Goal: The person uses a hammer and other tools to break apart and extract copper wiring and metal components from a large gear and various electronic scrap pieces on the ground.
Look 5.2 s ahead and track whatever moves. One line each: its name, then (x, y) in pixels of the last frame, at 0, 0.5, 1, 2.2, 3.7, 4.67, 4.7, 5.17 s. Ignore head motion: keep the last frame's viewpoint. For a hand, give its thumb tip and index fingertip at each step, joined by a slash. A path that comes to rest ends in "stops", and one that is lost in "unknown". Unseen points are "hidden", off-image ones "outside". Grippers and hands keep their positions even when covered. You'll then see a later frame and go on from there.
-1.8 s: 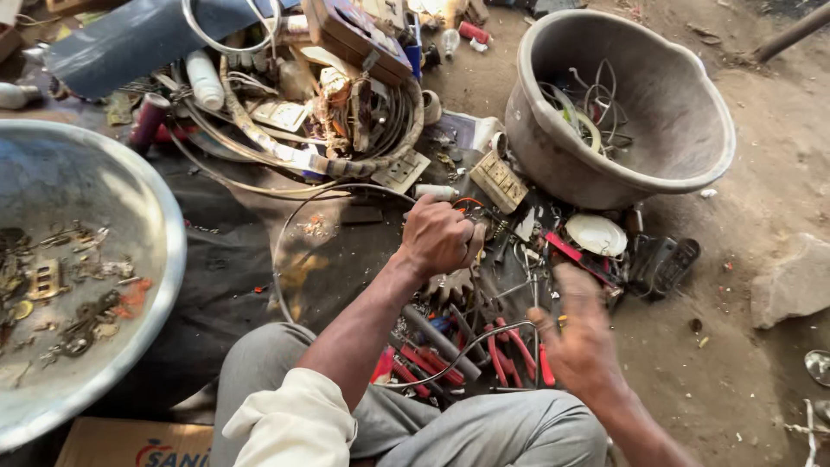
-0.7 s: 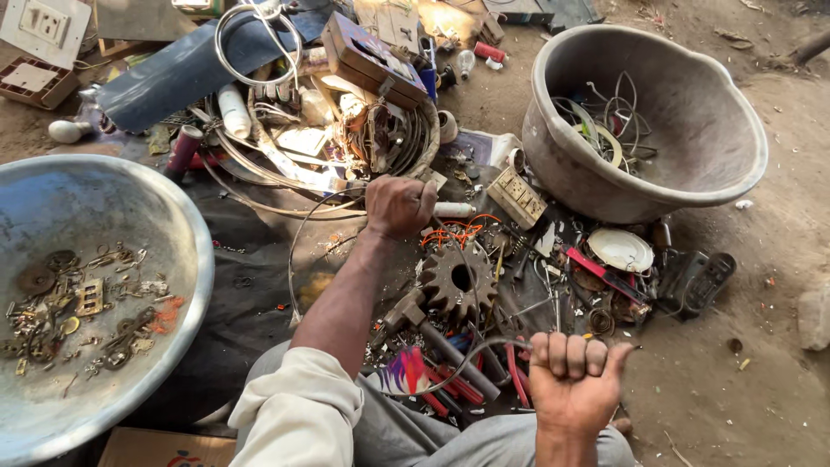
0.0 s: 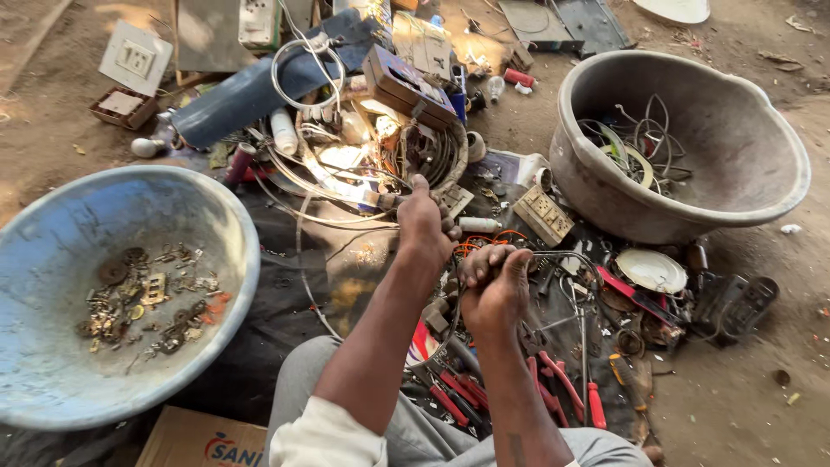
grey-white cable sheath: (545, 254) (595, 304) (531, 263) (553, 288) (616, 218) (601, 261) (603, 263) (621, 306)
thin wire with colourful wrapper: (423, 342) (420, 333) (430, 323) (434, 315) (450, 291) (458, 263) stops
left hand: (415, 175)/(435, 197) (416, 168)/(430, 182) (434, 183)/(453, 203) (437, 181)/(453, 198) (465, 225)/(457, 253) (437, 174)/(457, 208) stops
right hand: (533, 253)/(496, 259) (594, 300)/(546, 306) (519, 262)/(487, 255) (542, 283)/(505, 279) (624, 241)/(586, 243) (610, 275)/(559, 273) (615, 279)/(565, 279) (625, 312)/(596, 326)

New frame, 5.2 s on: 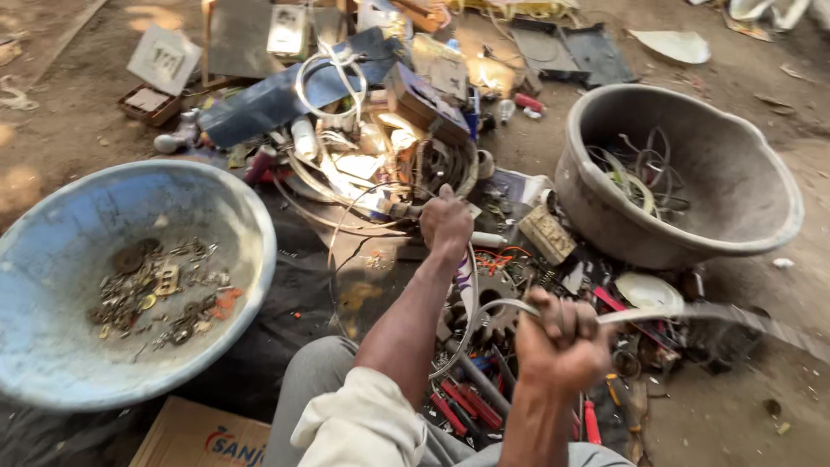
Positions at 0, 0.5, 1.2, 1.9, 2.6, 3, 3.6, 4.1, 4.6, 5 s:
grey-white cable sheath: (615, 317) (523, 360) (525, 311) (502, 282) (510, 324) (499, 329) (493, 313) (538, 279) (677, 184) (677, 184)
thin wire with colourful wrapper: (464, 269) (435, 224) (407, 205) (428, 215) (418, 212) (419, 211) (412, 211) (412, 222) (499, 236) (537, 245)
left hand: (449, 181)/(462, 214) (412, 153)/(408, 169) (448, 236)/(439, 228) (433, 266)/(441, 297) (509, 346)/(496, 344) (478, 369)/(476, 355) (448, 308)/(440, 289) (311, 267)/(291, 267) (339, 236)/(346, 232) (355, 252)/(366, 261)
right hand: (618, 322)/(589, 332) (674, 411)/(635, 443) (604, 297)/(589, 295) (586, 314)/(570, 337) (500, 331)/(484, 334) (469, 357)/(476, 374) (501, 337)/(491, 326) (574, 296)/(561, 287) (516, 278)/(521, 260) (604, 273)/(593, 282)

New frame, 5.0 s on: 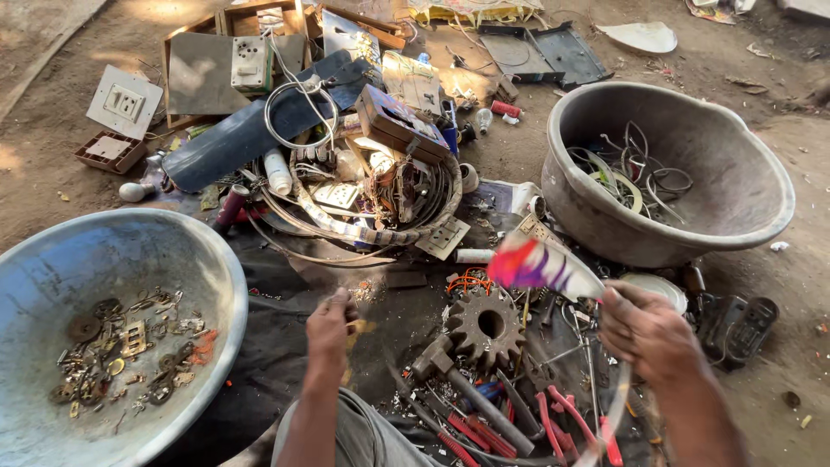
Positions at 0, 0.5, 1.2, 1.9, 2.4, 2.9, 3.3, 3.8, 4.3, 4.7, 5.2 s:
thin wire with colourful wrapper: (532, 266) (675, 30) hidden hidden hidden hidden hidden hidden hidden hidden hidden
small white cylindrical capacitor: (475, 256) (475, 256) (470, 263) (409, 288) (445, 315) (442, 315) (448, 322) (447, 316) (447, 311) (452, 312) (447, 320)
metal hammer: (475, 398) (475, 398) (475, 398) (461, 386) (507, 352) (478, 343) (544, 357) (514, 349) (535, 340) (489, 338) (487, 341)
left hand: (340, 289)/(353, 297) (349, 291)/(341, 289) (384, 296)/(373, 285) (412, 298)/(395, 286) (437, 326)/(433, 310) (434, 329)/(434, 314) (441, 330)/(435, 317) (438, 325)/(434, 311) (426, 316)/(429, 305) (430, 320)/(435, 308) (429, 320)/(436, 307)
right hand: (604, 290)/(594, 300) (650, 134)/(630, 142) (492, 265)/(486, 259) (452, 393)/(466, 377) (494, 358)/(500, 356) (476, 354)/(491, 361) (506, 362)/(508, 351) (492, 352)/(505, 346) (509, 347)/(514, 351) (482, 356)/(496, 355) (483, 353)/(502, 357)

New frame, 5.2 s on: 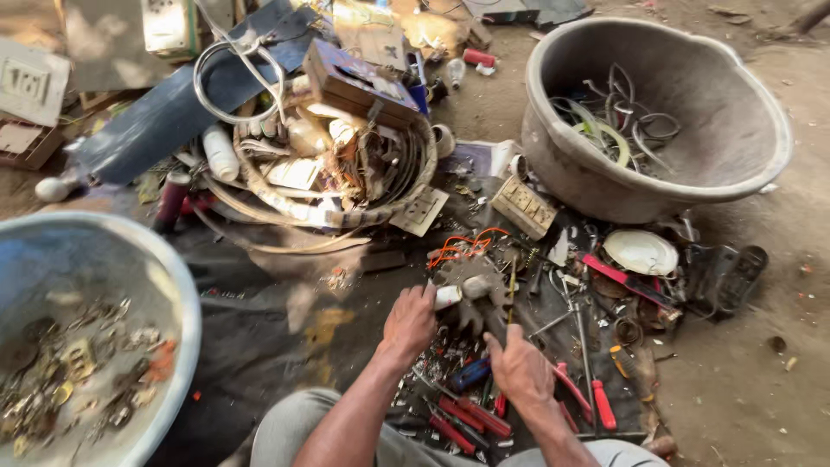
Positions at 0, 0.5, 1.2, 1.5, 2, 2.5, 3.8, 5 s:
small white cylindrical capacitor: (446, 297) (444, 302) (428, 279) (411, 262) (746, 47) (683, 139) stops
metal hammer: (493, 322) (536, 349) (510, 339) (497, 350) (480, 342) (475, 340) (511, 324) (497, 319)
thin orange wire: (464, 245) (464, 245) (464, 245) (464, 245) (464, 245) (467, 243) (427, 261) (431, 257)
left hand: (429, 303)/(436, 288) (447, 314)/(433, 309) (428, 298)/(425, 271) (430, 289)/(411, 267) (559, 162)/(538, 142) (451, 224)/(444, 223) (443, 294)/(441, 290) (438, 297)/(432, 289)
right hand: (489, 335)/(508, 336) (509, 348)/(509, 348) (506, 335)/(498, 347) (482, 341)/(485, 353) (461, 338)/(467, 345) (456, 339)/(458, 343) (498, 340)/(500, 340) (496, 342)/(508, 320)

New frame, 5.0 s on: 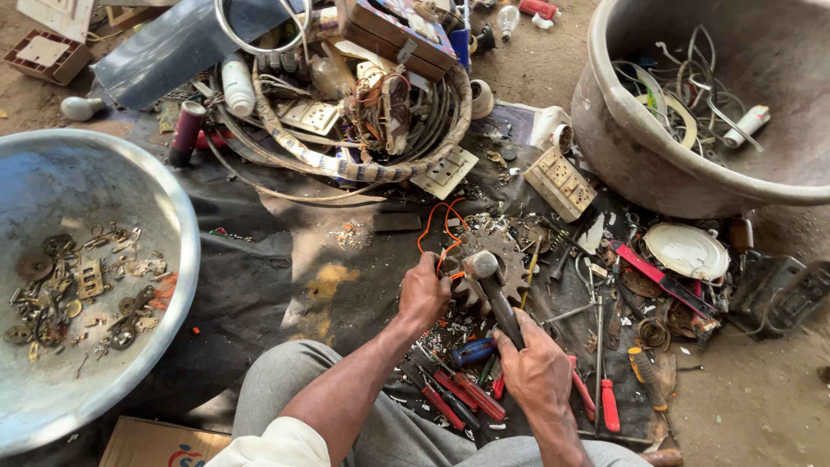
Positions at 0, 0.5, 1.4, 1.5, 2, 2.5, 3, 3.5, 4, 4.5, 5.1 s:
left hand: (444, 277)/(438, 269) (438, 279)/(432, 265) (435, 282)/(428, 263) (437, 282)/(427, 262) (440, 283)/(429, 265) (444, 281)/(429, 263) (445, 287)/(436, 267) (449, 277)/(453, 272) (444, 284)/(447, 275) (446, 286)/(453, 276) (449, 285)/(456, 277)
right hand: (497, 333)/(514, 310) (491, 331)/(509, 305) (490, 329)/(509, 300) (494, 330)/(514, 300) (503, 326)/(526, 298) (507, 324)/(524, 301) (497, 323)/(518, 296) (502, 328)/(520, 302) (492, 327)/(510, 302) (491, 329)/(509, 300) (497, 336)/(513, 307)

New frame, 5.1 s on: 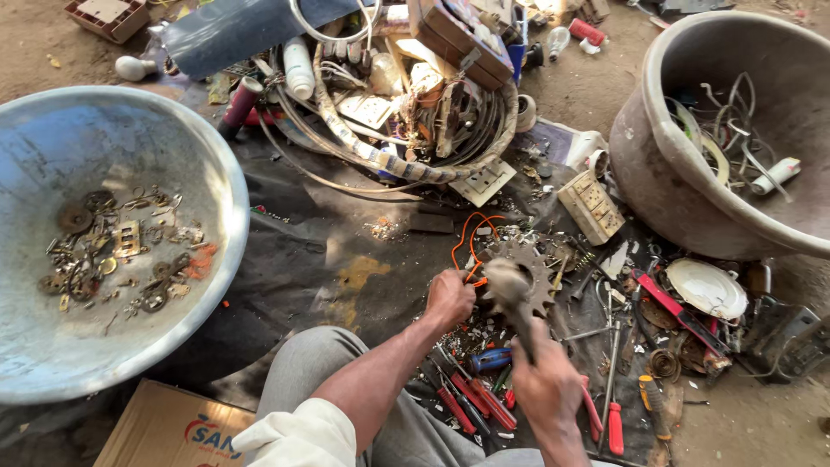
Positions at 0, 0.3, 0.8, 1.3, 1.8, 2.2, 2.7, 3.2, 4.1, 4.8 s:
metal hammer: (520, 319) (540, 314) (549, 314) (512, 351) (521, 350) (521, 350) (521, 350) hidden hidden (508, 335)
thin orange wire: (472, 244) (470, 246) (466, 245) (468, 242) (454, 229) (401, 190) (406, 196) (422, 222) (466, 271) (461, 255)
left hand: (467, 288)/(473, 281) (468, 289)/(473, 281) (465, 290)/(471, 281) (454, 268)/(463, 265) (442, 233)/(450, 228) (409, 191)/(412, 184) (410, 195)/(414, 188) (451, 240)/(460, 237) (475, 286)/(479, 277) (472, 268)/(466, 267)
right hand: (518, 342)/(537, 316) (528, 337)/(553, 314) (534, 335)/(561, 314) (494, 361)/(497, 362) (500, 271)/(505, 261) (469, 245)/(472, 251) (461, 240)/(469, 239) (476, 244)/(479, 232) (492, 294)/(481, 295) (501, 344)/(500, 349)

